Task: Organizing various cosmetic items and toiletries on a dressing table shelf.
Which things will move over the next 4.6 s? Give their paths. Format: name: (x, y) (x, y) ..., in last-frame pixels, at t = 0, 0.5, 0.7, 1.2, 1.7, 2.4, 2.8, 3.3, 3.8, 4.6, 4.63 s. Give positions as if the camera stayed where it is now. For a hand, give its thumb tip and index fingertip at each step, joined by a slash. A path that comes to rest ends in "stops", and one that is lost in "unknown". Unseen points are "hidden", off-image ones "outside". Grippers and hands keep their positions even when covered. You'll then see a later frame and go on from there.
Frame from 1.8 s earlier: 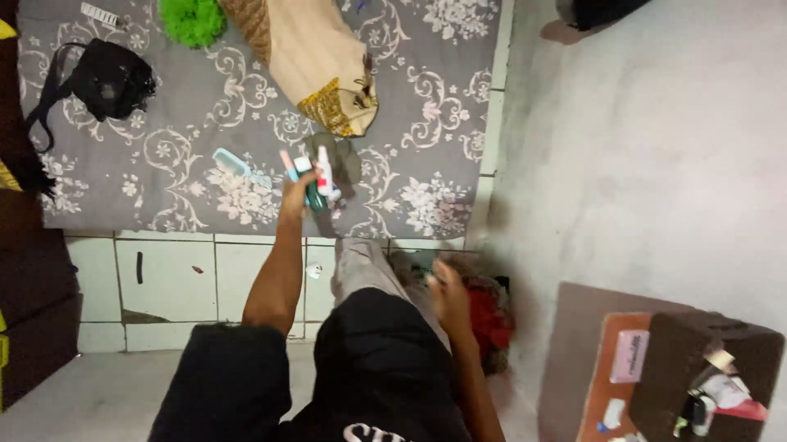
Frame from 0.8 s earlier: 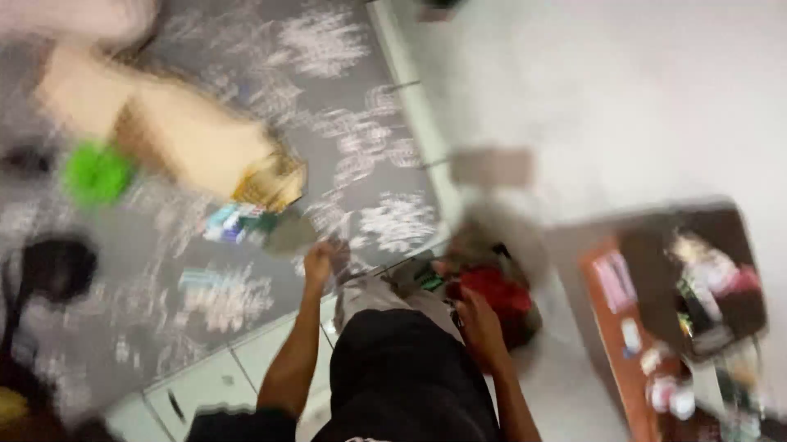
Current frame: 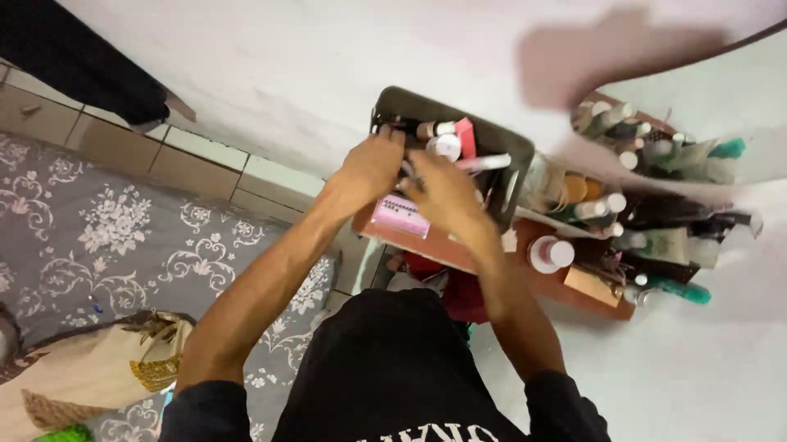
purple makeup brush set: hidden hidden hidden hidden hidden (529, 231) (648, 317) (686, 231) (588, 168) (519, 162) (519, 162)
black bottle with cream cap: hidden (414, 173) (424, 178) (424, 175) (419, 181) (411, 189) stops
left hand: (389, 172)/(394, 142) (377, 151)/(376, 147) (378, 146)/(371, 127) (376, 147)/(364, 106) (383, 121)/(373, 131) (615, 275)/(619, 257) (645, 317)/(676, 286) (494, 262)/(504, 239) (507, 245)/(518, 222) (515, 224)/(507, 210) (516, 223)/(508, 209)
right hand: (395, 189)/(405, 164) (412, 180)/(422, 163) (419, 183)/(428, 167) (421, 180)/(431, 166) (415, 168)/(434, 139) (538, 268)/(575, 251) (674, 326)/(722, 329) (709, 242)/(785, 249) (600, 180)/(650, 158) (549, 175)/(579, 154) (549, 176)/(576, 156)

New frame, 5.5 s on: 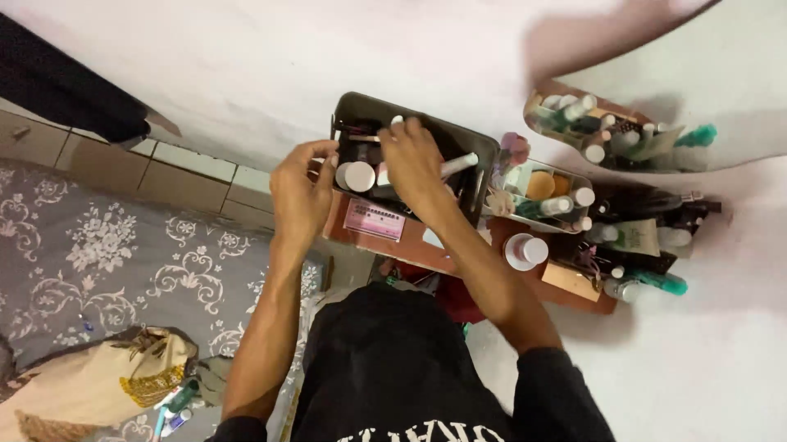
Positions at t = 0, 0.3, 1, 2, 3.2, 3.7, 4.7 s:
thin cream makeup brush: (366, 139) (399, 158) (505, 222) (696, 254) hidden hidden hidden
bunch of dark and pink makeup pencils: (354, 126) hidden hidden (691, 261) hidden hidden hidden
long coral-red box: (431, 146) (431, 146) (431, 146) (431, 146) (431, 146) (431, 146) (455, 155)
left hand: (337, 159)/(337, 146) (338, 150)/(342, 135) (358, 126)/(357, 120) (686, 272)/(685, 250) (646, 222)/(664, 220) (549, 279)/(558, 267) (392, 144)/(399, 127)
right hand: (389, 152)/(381, 134) (376, 145)/(378, 140) (527, 245)/(529, 231) (699, 257)/(701, 260) (678, 255)/(690, 240) (645, 249)/(659, 241) (460, 172)/(461, 148)

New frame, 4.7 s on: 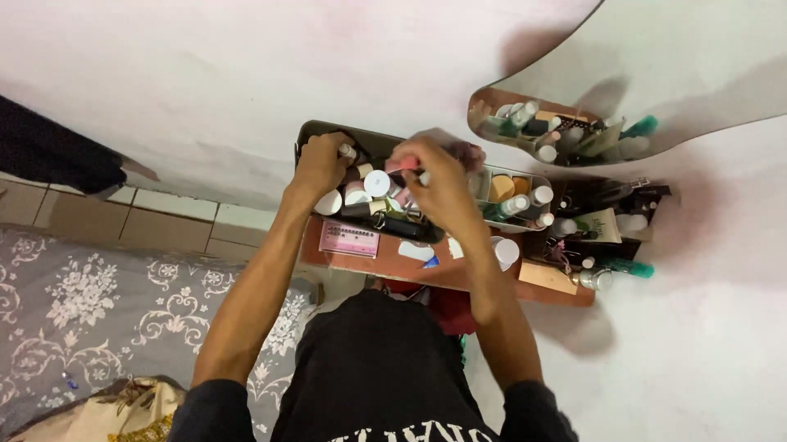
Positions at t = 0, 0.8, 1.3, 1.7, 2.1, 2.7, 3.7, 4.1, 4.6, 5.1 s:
long coral-red box: (405, 163) (662, 249) (641, 244) (640, 245) (640, 246) (639, 248) (613, 257) stops
small bottle with white cap: (347, 151) (366, 145) (366, 142) (365, 143) (365, 143) (359, 142) (341, 244) (232, 356) (223, 428) outside
left hand: (346, 160)/(351, 143) (367, 152)/(366, 135) (370, 152)/(368, 136) (368, 152)/(366, 135) (369, 151)/(366, 136) (364, 148)/(360, 133) (335, 255)/(330, 234) (243, 348)/(231, 346) (227, 418)/(220, 423) outside
right hand: (407, 179)/(403, 156) (685, 248)/(714, 243) (654, 244)/(658, 237) (613, 246)/(615, 237) (602, 254)/(608, 243) (649, 249)/(659, 232) (358, 277)/(355, 248) (324, 351)/(311, 336) (359, 378)/(352, 368) (399, 385)/(396, 375)

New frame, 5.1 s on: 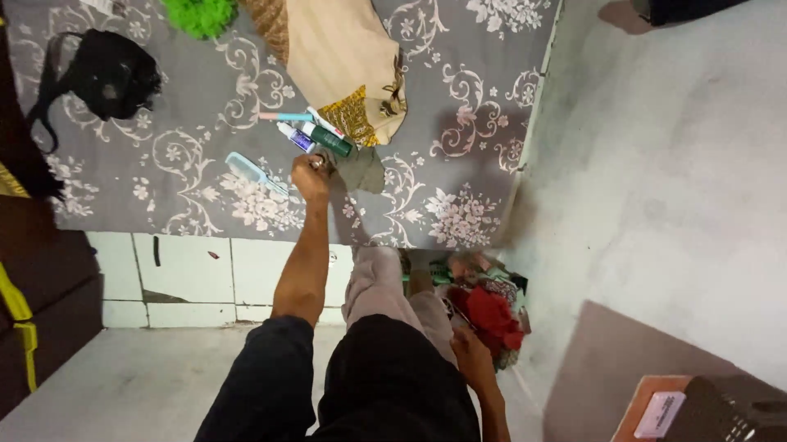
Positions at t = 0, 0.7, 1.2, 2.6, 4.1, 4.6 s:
black square compact: hidden hidden hidden outside (679, 315) (669, 309)
left hand: (315, 161)/(316, 157) (409, 197)/(408, 183) (784, 336)/outside outside (660, 306)/(695, 295) (761, 343)/outside
right hand: (454, 338)/(456, 326) (549, 335)/(561, 319) outside outside (779, 343)/outside outside

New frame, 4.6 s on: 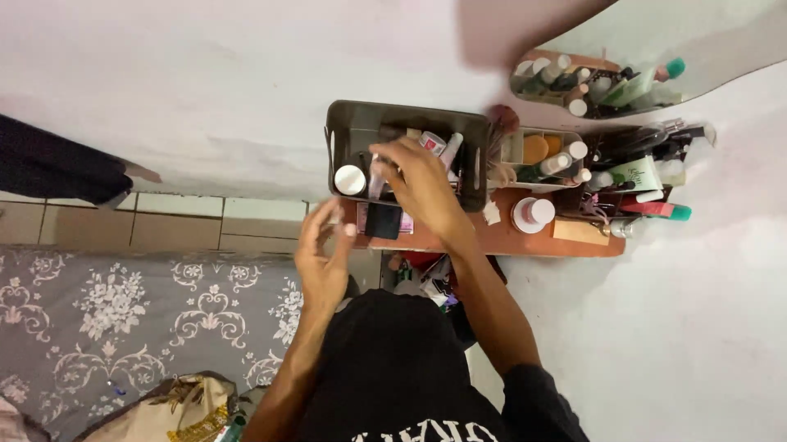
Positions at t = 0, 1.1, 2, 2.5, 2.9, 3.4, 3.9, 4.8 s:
bunch of pink lip gloss tubes: (376, 179) (422, 211) (544, 220) hidden hidden hidden hidden hidden
large brown makeup brush with cream band: (403, 134) (403, 134) (403, 134) (403, 134) (403, 134) (403, 134) (422, 130) (463, 120)
left hand: (354, 225)/(338, 194) (422, 214)/(424, 193) (484, 254)/(484, 190) (446, 258)/(456, 224) (432, 249)/(441, 219) (380, 217)/(383, 184) (366, 237)/(368, 212) (425, 238)/(430, 214)
right hand: (373, 178)/(371, 158) (434, 245)/(444, 226) (586, 225)/(595, 201) (552, 175)/(546, 164) (545, 175)/(536, 168) (513, 183)/(507, 168) (387, 148)/(387, 136) (474, 129)/(485, 108)

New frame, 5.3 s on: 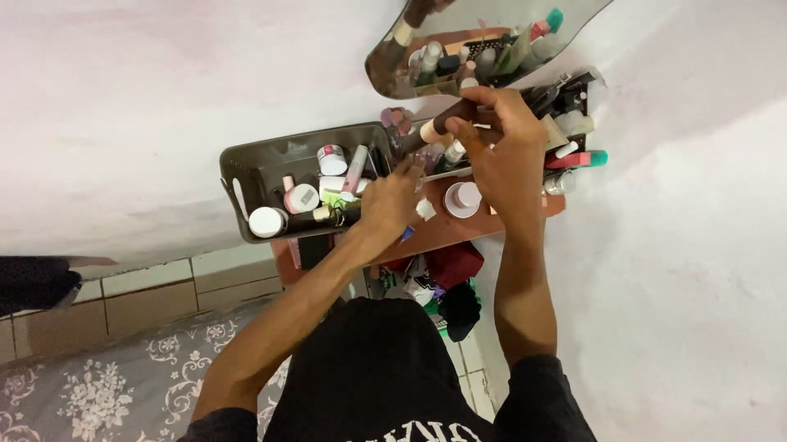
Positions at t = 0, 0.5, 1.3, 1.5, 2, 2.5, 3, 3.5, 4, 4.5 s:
large brown makeup brush with cream band: (437, 126) (404, 146) (404, 134) stops
white jar with pink label: (331, 160) (331, 160) (331, 160) (331, 160) (323, 150) (359, 165) (443, 242) (441, 214) stops
pinkish jar with stickered white lid: (303, 198) (303, 198) (303, 198) (303, 198) (310, 190) (304, 180) (377, 265) (416, 245) (422, 229) (420, 222)
left hand: (417, 198)/(416, 172) (398, 188)/(409, 177) (317, 168)/(309, 149) (285, 173)/(277, 156) (301, 189)/(300, 184) (306, 180)/(297, 169) (384, 270)/(385, 246) (419, 245)/(408, 229) (411, 250)/(402, 222) (325, 167)/(328, 154)
right hand: (451, 122)/(464, 91) (410, 146)/(410, 122) (410, 143)/(401, 127) (405, 148)/(396, 129) (315, 167)/(341, 153) (368, 191)/(385, 154) (429, 236)/(447, 221) (416, 271)/(432, 236) (412, 243)/(437, 228) (416, 250)/(438, 235)

